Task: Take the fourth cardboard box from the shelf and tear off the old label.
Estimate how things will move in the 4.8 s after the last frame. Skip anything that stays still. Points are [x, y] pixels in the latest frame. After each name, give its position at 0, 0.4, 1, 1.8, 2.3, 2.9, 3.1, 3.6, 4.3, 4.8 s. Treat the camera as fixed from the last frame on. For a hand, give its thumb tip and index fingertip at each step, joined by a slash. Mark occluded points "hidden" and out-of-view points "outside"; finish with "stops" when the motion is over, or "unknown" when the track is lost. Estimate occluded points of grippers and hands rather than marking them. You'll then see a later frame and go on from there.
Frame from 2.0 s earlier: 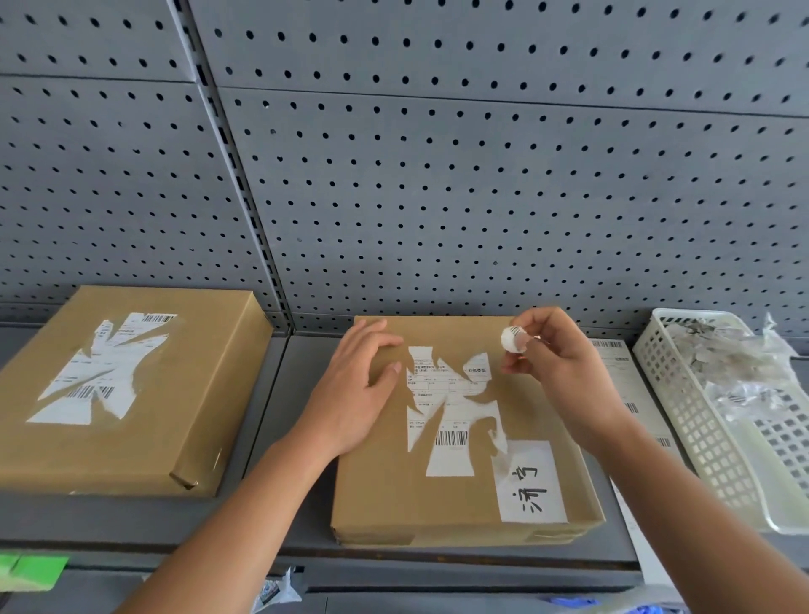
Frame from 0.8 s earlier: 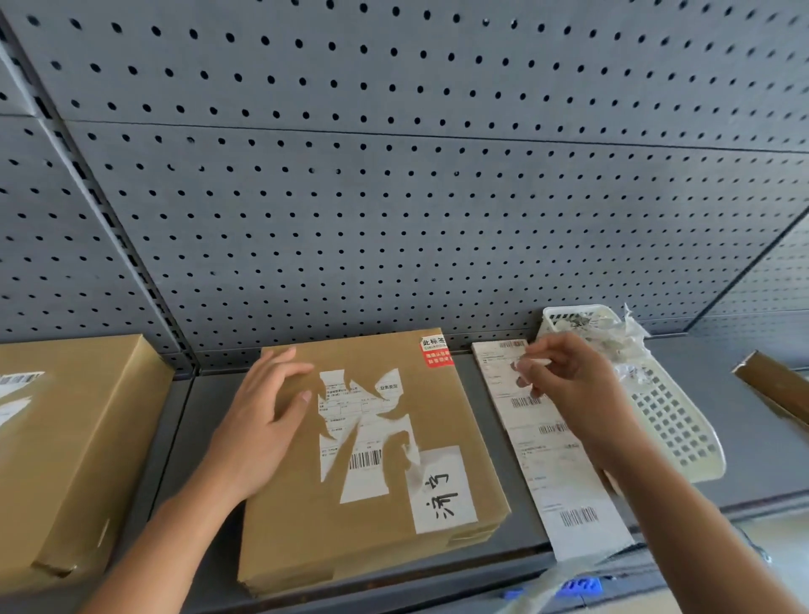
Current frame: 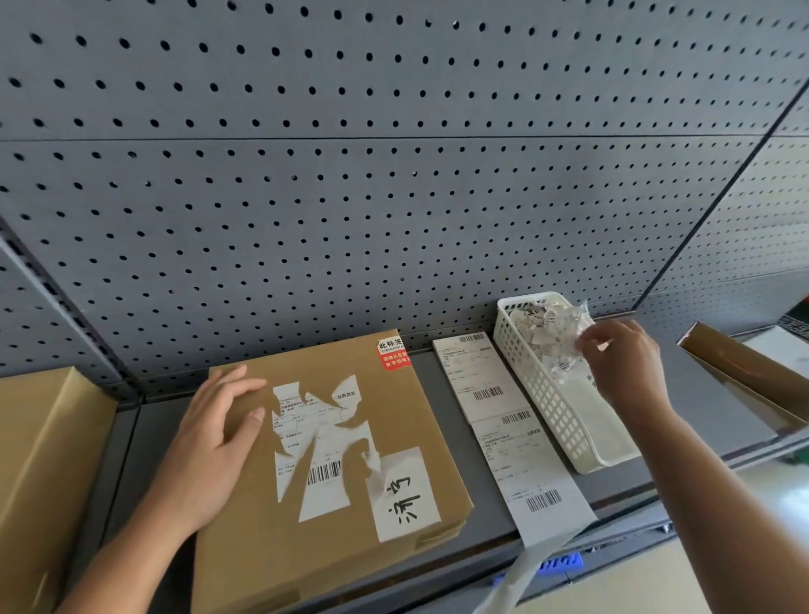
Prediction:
right hand: [582, 344]/[582, 342] [592, 320]/[594, 322] [459, 334]/[444, 331] [373, 370]/[360, 374] [378, 367]/[360, 371] [372, 370]/[353, 375] [377, 376]/[353, 382] [377, 368]/[359, 373] [373, 369]/[355, 374] [362, 376]/[359, 368]

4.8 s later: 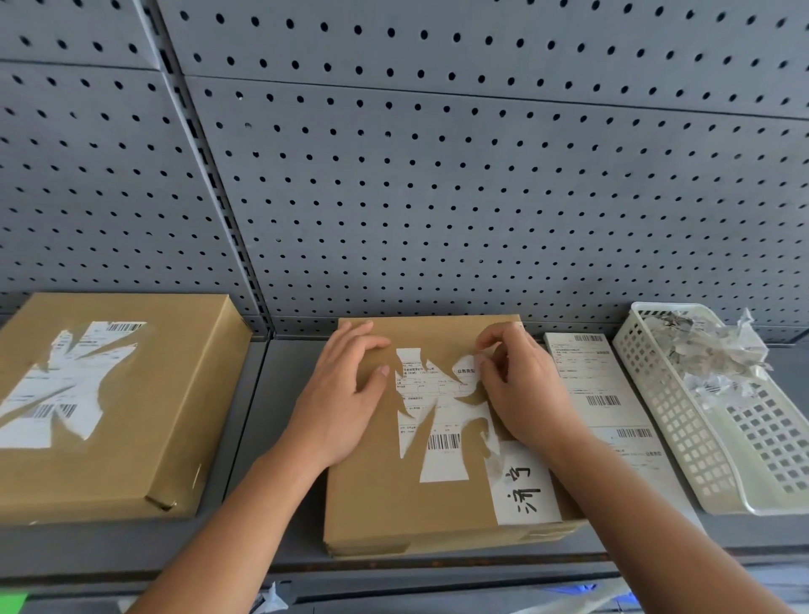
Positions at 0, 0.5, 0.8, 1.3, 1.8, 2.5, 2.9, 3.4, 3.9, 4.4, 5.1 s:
right hand: [485, 355]/[484, 347] [490, 362]/[470, 346] [492, 348]/[480, 339] [485, 363]/[477, 367] [520, 346]/[514, 351] [484, 358]/[472, 354] [489, 352]/[474, 355] [481, 359]/[469, 359] stops

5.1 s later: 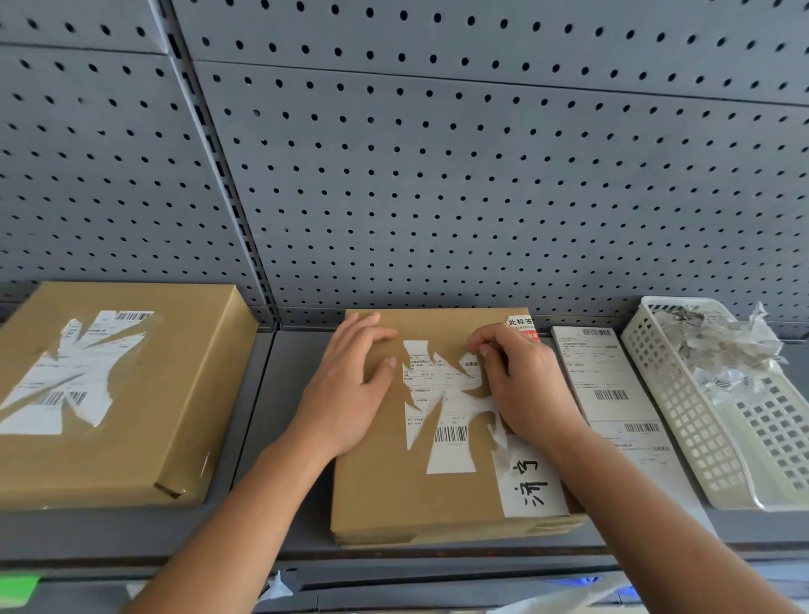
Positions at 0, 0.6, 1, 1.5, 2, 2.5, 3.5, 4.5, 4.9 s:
small white label scrap: hidden hidden [478, 361] [608, 347] [724, 351] [772, 352] hidden hidden hidden
right hand: [492, 346]/[474, 347] [483, 354]/[471, 349] [492, 355]/[483, 354] [597, 352]/[593, 343] [727, 352]/[721, 346] [746, 346]/[755, 342] [805, 339]/[781, 324] [623, 323]/[613, 313] [486, 335]/[452, 335]

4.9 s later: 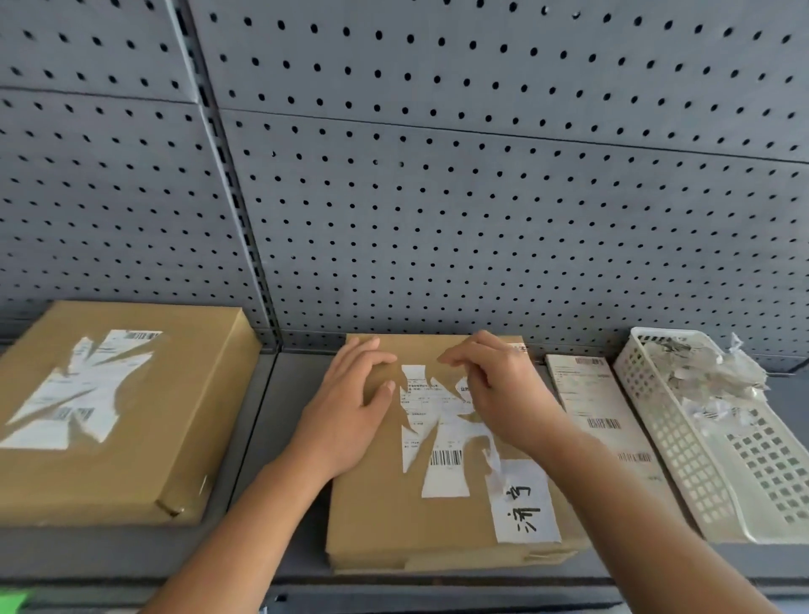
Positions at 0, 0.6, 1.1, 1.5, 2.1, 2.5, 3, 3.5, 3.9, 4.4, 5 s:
crumpled white label scrap: hidden hidden hidden hidden hidden hidden [429, 384] [489, 378] [461, 365] [427, 353] [422, 354]
right hand: [479, 361]/[447, 361] [430, 365]/[408, 359] [427, 362]/[407, 357] [431, 364]/[409, 362] [437, 360]/[419, 360] [414, 364]/[403, 367] [449, 375]/[437, 380] [502, 367]/[493, 371] [444, 370]/[453, 370] [430, 355]/[414, 351] [426, 354]/[410, 351]

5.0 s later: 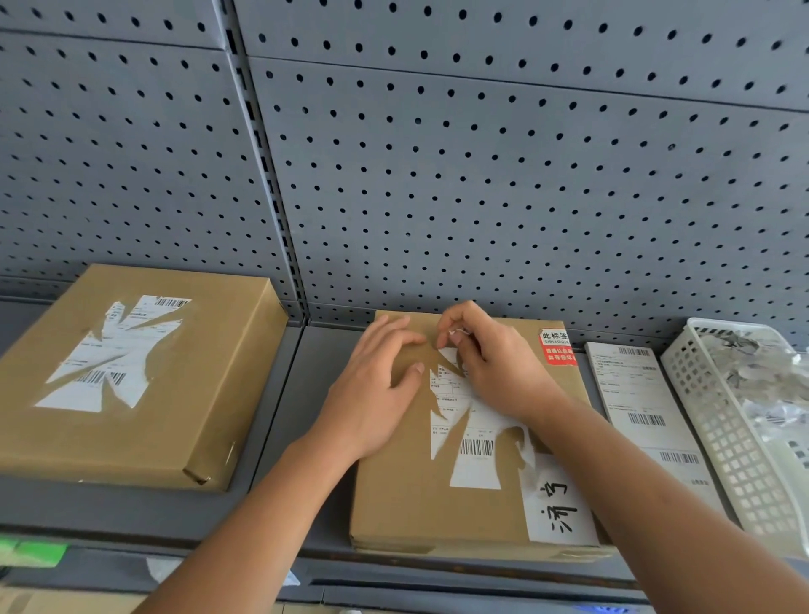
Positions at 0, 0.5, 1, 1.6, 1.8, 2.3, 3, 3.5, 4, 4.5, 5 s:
crumpled white label scrap: [458, 335] [466, 335] [468, 346] [456, 349] [474, 352] [516, 363] [511, 360] [587, 354] [805, 376] outside hidden
right hand: [462, 336]/[445, 332] [467, 334]/[451, 335] [471, 345]/[457, 342] [455, 348]/[450, 352] [473, 348]/[468, 352] [510, 372]/[509, 354] [505, 367]/[495, 362] [585, 363]/[595, 347] outside outside outside

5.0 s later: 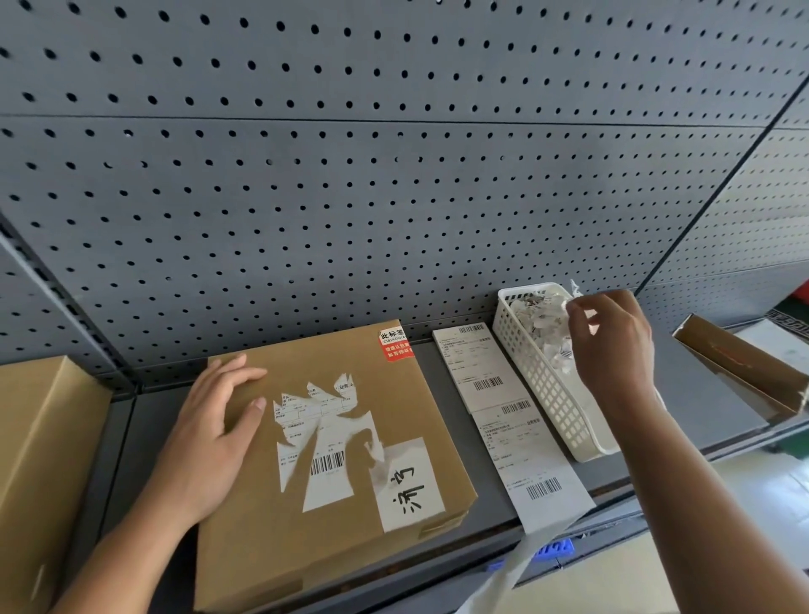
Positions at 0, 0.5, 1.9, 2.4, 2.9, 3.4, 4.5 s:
right hand: [576, 304]/[573, 307] [427, 344]/[412, 340] [333, 374]/[314, 384] [336, 369]/[318, 380] [321, 373]/[307, 377] [318, 385]/[307, 379] [323, 388]/[313, 386]

